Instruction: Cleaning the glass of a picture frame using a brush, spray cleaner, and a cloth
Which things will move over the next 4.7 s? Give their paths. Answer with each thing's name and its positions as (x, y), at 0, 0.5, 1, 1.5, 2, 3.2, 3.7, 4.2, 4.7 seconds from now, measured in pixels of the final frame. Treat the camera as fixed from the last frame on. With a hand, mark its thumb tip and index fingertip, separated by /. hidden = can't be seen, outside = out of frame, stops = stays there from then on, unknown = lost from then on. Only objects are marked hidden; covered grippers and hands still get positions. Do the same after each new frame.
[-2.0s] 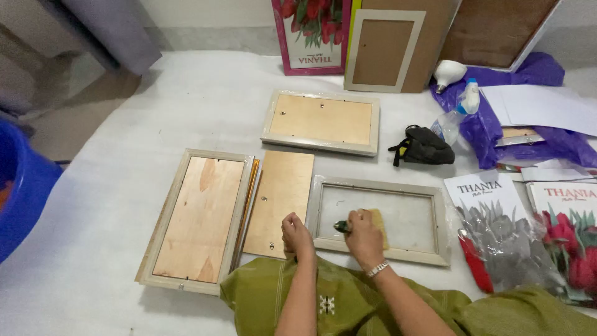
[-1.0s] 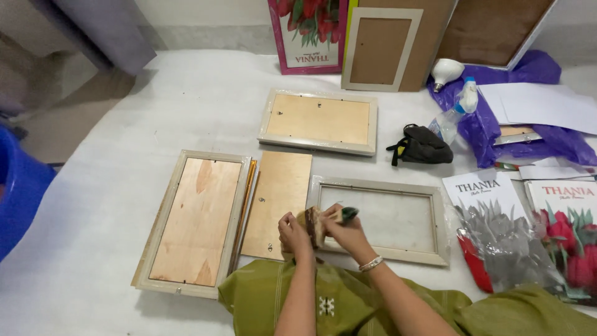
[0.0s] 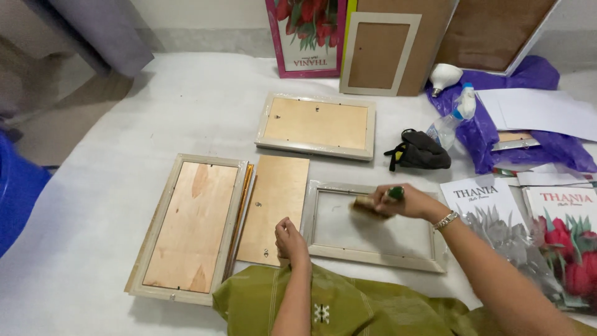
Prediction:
wide wooden paintbrush with green tip: (375, 204) (407, 227) (424, 238) (426, 236) (418, 213) (318, 221) (387, 237) (333, 220) (383, 236)
right hand: (379, 210)/(377, 205) (410, 228)/(410, 227) (428, 241)/(429, 239) (429, 238)/(429, 233) (413, 228)/(409, 217) (315, 222)/(318, 219) (384, 241)/(388, 231) (333, 220)/(335, 216) (379, 240)/(382, 232)

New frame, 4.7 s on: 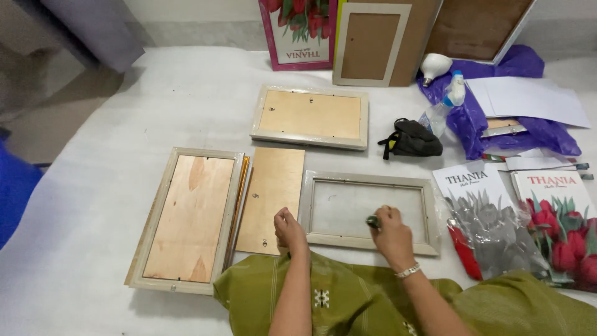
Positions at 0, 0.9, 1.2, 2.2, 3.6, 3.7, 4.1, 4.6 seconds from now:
wide wooden paintbrush with green tip: (378, 221) (332, 160) (353, 203) (421, 169) (384, 133) stops
clear spray bottle of glass cleaner: (441, 108) (441, 108) (441, 108) (441, 108) (441, 108) (441, 108) (452, 104) (428, 240)
right hand: (373, 226)/(376, 218) (333, 172)/(331, 164) (352, 202)/(351, 197) (423, 180)/(425, 175) (418, 118)/(420, 116) (447, 111)/(456, 108) (453, 93)/(470, 92) (436, 190)/(429, 190)

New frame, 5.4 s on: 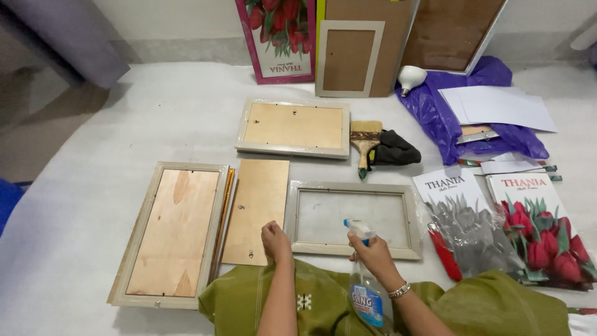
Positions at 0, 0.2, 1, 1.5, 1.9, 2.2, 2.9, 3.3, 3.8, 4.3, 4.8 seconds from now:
clear spray bottle of glass cleaner: (367, 280) (374, 274) (431, 114) (424, 122) stops
black cloth: (395, 149) (395, 149) (395, 149) (395, 149) (395, 149) (395, 149) (388, 147) (395, 152) (405, 192) (334, 256) (387, 232)
left hand: (272, 225)/(277, 225) (272, 225)/(276, 223) (271, 217)/(274, 216) (271, 216)/(275, 216) (272, 218)/(274, 217) (274, 220)/(277, 220) (277, 224)/(277, 221) (278, 221)/(279, 219) (297, 217)/(289, 212) (328, 249)/(323, 239) (287, 233)/(283, 226)
right hand: (349, 237)/(354, 248) (363, 230)/(367, 223) (432, 102)/(454, 91) (426, 110)/(443, 100) (423, 111)/(439, 103) (451, 139)/(454, 129) (401, 151)/(402, 143) (404, 154)/(409, 159) (415, 175)/(419, 160) (326, 256)/(338, 242) (384, 228)/(388, 215)

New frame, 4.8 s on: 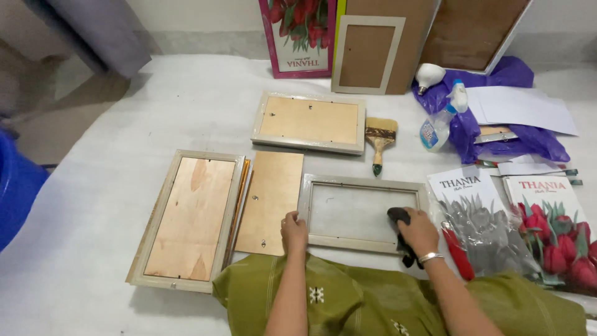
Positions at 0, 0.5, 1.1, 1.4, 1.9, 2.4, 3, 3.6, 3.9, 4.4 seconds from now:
black cloth: (402, 227) (320, 199) (327, 191) (321, 199) (326, 184) (323, 204) (322, 213) (334, 228) (338, 189) (353, 191)
right hand: (400, 222)/(404, 210) (325, 211)/(317, 197) (331, 199)/(320, 195) (325, 207)/(315, 204) (328, 191)/(320, 186) (327, 210)/(318, 209) (328, 221)/(318, 217) (336, 237)/(330, 225) (339, 194)/(334, 186) (355, 197)/(349, 187)

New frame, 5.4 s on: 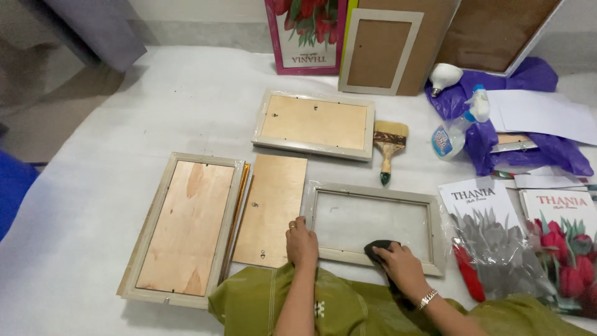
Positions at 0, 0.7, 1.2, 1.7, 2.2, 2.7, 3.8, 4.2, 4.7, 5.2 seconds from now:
black cloth: (378, 251) (396, 250) (405, 248) (408, 235) (408, 229) (410, 255) (410, 244) (407, 233) (398, 231) (377, 244)
right hand: (384, 260)/(375, 252) (400, 254)/(394, 244) (409, 255)/(401, 246) (417, 218)/(415, 223) (422, 207)/(423, 214) (422, 232)/(430, 233) (417, 223)/(420, 229) (414, 209)/(422, 212) (408, 243)/(395, 233) (388, 256)/(373, 247)

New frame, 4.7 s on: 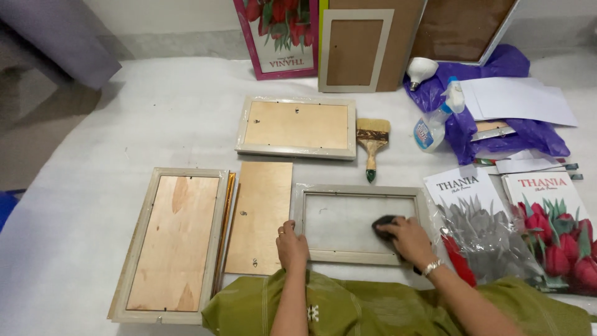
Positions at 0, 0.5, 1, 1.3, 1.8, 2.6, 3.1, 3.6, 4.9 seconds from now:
black cloth: (384, 227) (366, 241) (354, 244) (354, 198) (334, 202) (316, 217) (313, 196) stops
left hand: (302, 239)/(294, 224) (303, 237)/(293, 225) (303, 235)/(293, 224) (302, 236)/(294, 224) (301, 235)/(293, 224) (296, 227)/(292, 223) (295, 225)/(292, 222) (293, 225)/(292, 224) (291, 222)/(292, 225)
right hand: (395, 238)/(382, 229) (377, 252)/(361, 244) (366, 255)/(350, 250) (357, 206)/(347, 198) (339, 210)/(329, 202) (319, 225)/(310, 217) (314, 203)/(306, 194) (318, 211)/(309, 203) (319, 207)/(309, 200)

